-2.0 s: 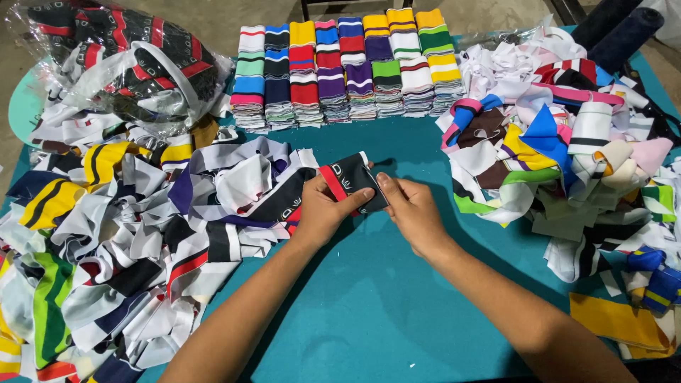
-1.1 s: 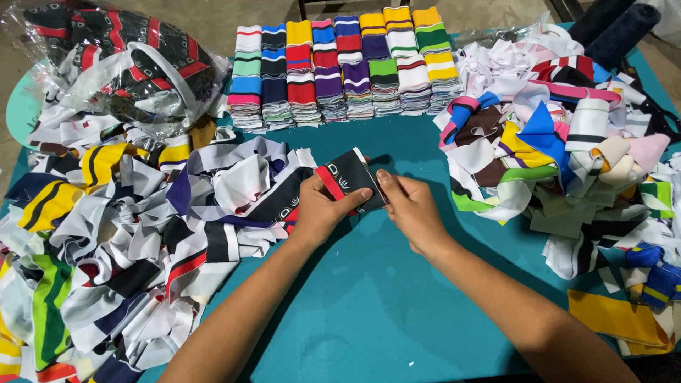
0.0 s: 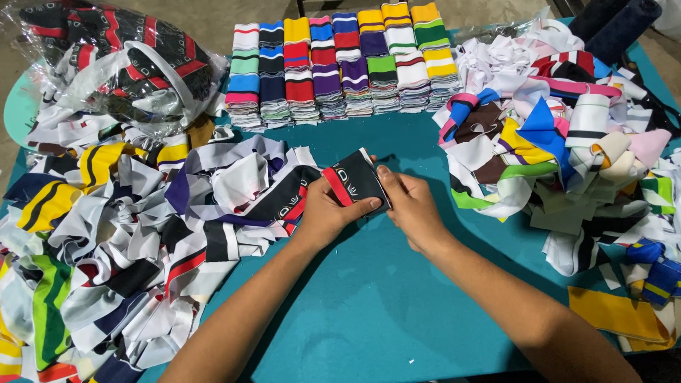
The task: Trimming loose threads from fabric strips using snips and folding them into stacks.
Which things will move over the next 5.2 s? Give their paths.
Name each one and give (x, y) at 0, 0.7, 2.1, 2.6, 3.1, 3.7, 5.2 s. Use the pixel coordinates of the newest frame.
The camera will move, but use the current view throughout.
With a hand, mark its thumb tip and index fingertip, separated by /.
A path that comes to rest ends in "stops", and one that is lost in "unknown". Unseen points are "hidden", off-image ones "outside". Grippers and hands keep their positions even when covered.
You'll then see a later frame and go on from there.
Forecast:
black fabric strip with red stripe and white logos: (353, 179) (358, 182) (360, 188) (356, 186) (361, 181) (426, 170) (374, 201)
thread snips with green handle: (379, 174) (381, 170) (378, 170) (400, 169) (403, 169) (572, 158) (405, 168)
left hand: (383, 203)/(373, 175) (383, 209)/(374, 180) (385, 221)/(380, 179) (390, 219)/(375, 150) (384, 187)/(376, 178) (321, 144)/(327, 148) (366, 166)/(369, 212)
right hand: (378, 166)/(386, 202) (382, 166)/(387, 200) (384, 166)/(387, 198) (389, 167)/(385, 184) (381, 191)/(391, 190) (552, 178)/(536, 161) (378, 192)/(381, 190)

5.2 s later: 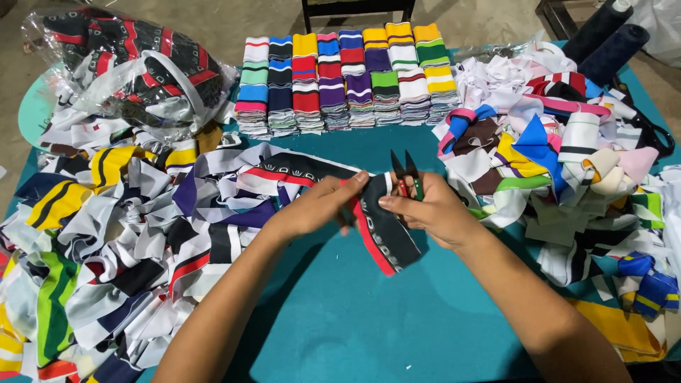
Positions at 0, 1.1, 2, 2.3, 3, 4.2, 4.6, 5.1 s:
black fabric strip with red stripe and white logos: (377, 207) (357, 173) (356, 171) (359, 173) (364, 175) (363, 172) (374, 186) (374, 185)
thread snips with green handle: (408, 177) (387, 185) (385, 184) (389, 181) (391, 181) (394, 187) (401, 191) (403, 191)
left hand: (370, 174)/(371, 218) (372, 189)/(369, 175) (380, 185)/(375, 167) (380, 191)/(377, 169) (384, 198)/(379, 176) (380, 197)/(373, 169) (391, 215)/(387, 184) (390, 215)/(386, 181)
right hand: (381, 200)/(384, 198) (389, 174)/(379, 203) (389, 173)/(383, 202) (389, 170)/(385, 205) (391, 171)/(388, 205) (394, 171)/(395, 201) (399, 169)/(397, 204) (402, 168)/(402, 204)

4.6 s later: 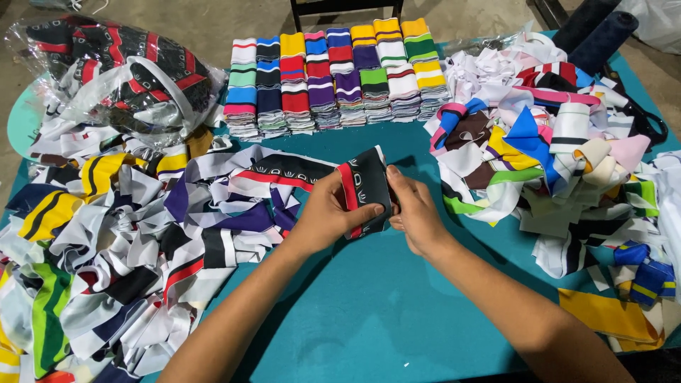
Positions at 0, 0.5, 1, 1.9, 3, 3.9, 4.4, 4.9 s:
black fabric strip with red stripe and white logos: (364, 185) (364, 184) (368, 186) (372, 188) (363, 187) (357, 177) (366, 210) (356, 194)
thread snips with green handle: (392, 189) (394, 190) (394, 188) (394, 178) (391, 184) (398, 190) (405, 175) (396, 169)
left hand: (382, 214)/(377, 183) (381, 214)/(376, 180) (390, 216)/(384, 178) (393, 223)/(388, 179) (393, 223)/(389, 168) (366, 179)/(364, 170) (341, 174)/(385, 208) (367, 200)/(365, 186)
right hand: (389, 167)/(389, 203) (391, 166)/(393, 202) (383, 161)/(388, 201) (383, 158)/(382, 201) (390, 164)/(389, 193) (375, 210)/(384, 210) (386, 201)/(395, 207) (375, 184)/(379, 186)

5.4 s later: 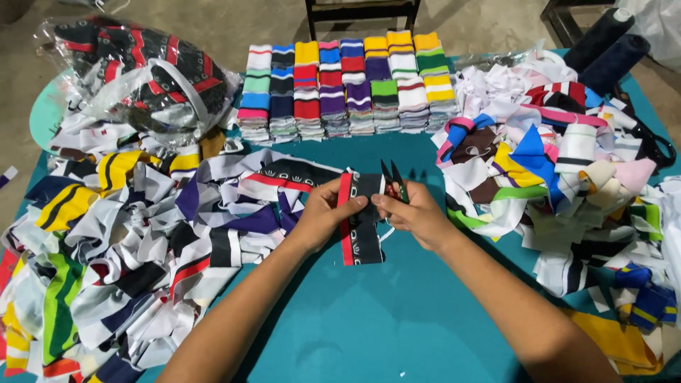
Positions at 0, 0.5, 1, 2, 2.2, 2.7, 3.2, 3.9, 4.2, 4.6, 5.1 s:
black fabric strip with red stripe and white logos: (360, 207) (358, 210) (339, 197) (346, 190) (344, 188) (347, 189) (347, 189) (351, 191) (353, 194) (352, 191) (357, 194)
thread snips with green handle: (395, 184) (393, 183) (369, 198) (376, 202) (380, 206) (382, 206) (384, 204) stops
left hand: (366, 201)/(366, 195) (350, 183)/(351, 204) (344, 185)/(338, 176) (361, 198)/(351, 194) (359, 196)/(349, 192) (364, 200)/(354, 193) (364, 201)/(353, 193) (371, 208)/(359, 196) (376, 210)/(364, 193) (380, 208)/(369, 187) (383, 214)/(374, 190)
right hand: (375, 198)/(380, 205) (373, 195)/(376, 198) (377, 187)/(362, 215) (378, 186)/(371, 218) (376, 191)/(370, 220) (381, 195)/(369, 208) (380, 193)/(376, 216) (382, 194)/(377, 209) (382, 193)/(379, 211) stops

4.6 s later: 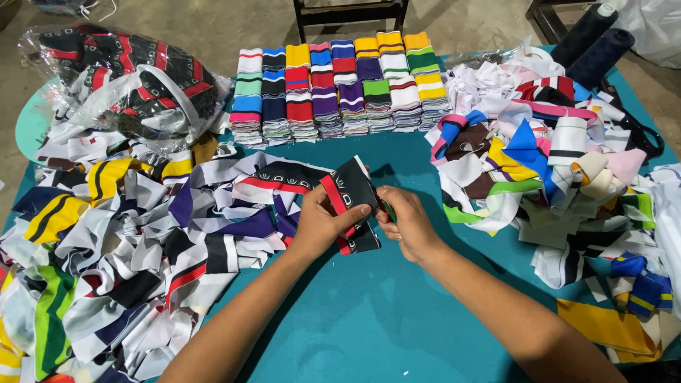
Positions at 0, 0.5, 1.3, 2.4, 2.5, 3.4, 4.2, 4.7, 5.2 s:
black fabric strip with red stripe and white logos: (349, 189) (354, 192) (356, 195) (343, 189) (351, 195) (364, 200) (347, 202) (344, 198) (351, 196)
thread snips with green handle: (383, 203) (385, 202) (387, 204) (405, 192) (410, 173) (440, 189) (407, 175) (378, 198) (381, 199)
left hand: (377, 206)/(366, 185) (381, 212)/(371, 188) (383, 218)/(376, 180) (373, 207)/(359, 174) (381, 224)/(373, 183) (307, 156)/(304, 161) (350, 178)/(347, 203) (351, 179)/(348, 166) (363, 190)/(357, 173)
right hand: (378, 187)/(377, 210) (381, 187)/(379, 207) (380, 187)/(375, 205) (388, 182)/(385, 188) (391, 173)/(390, 172) (419, 228)/(402, 207) (384, 189)/(384, 187) (387, 184)/(370, 218) (383, 188)/(381, 219)

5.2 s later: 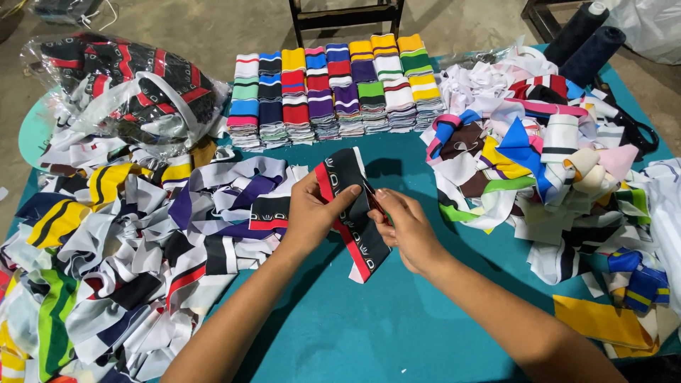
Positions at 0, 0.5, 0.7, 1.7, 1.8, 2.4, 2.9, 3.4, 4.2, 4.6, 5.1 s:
left hand: (358, 190)/(352, 174) (359, 193)/(350, 178) (358, 192)/(348, 176) (363, 195)/(350, 178) (366, 198)/(353, 182) (370, 200)/(357, 182) (373, 206)/(362, 186) (370, 204)/(353, 178) (380, 212)/(367, 185) stops
right hand: (377, 188)/(376, 219) (376, 191)/(371, 215) (375, 195)/(367, 214) (376, 191)/(367, 209) (378, 190)/(369, 208) (379, 186)/(375, 210) (378, 186)/(376, 208) (379, 188)/(380, 207) (379, 181)/(382, 205) (379, 182)/(381, 205) (383, 183)/(389, 207)

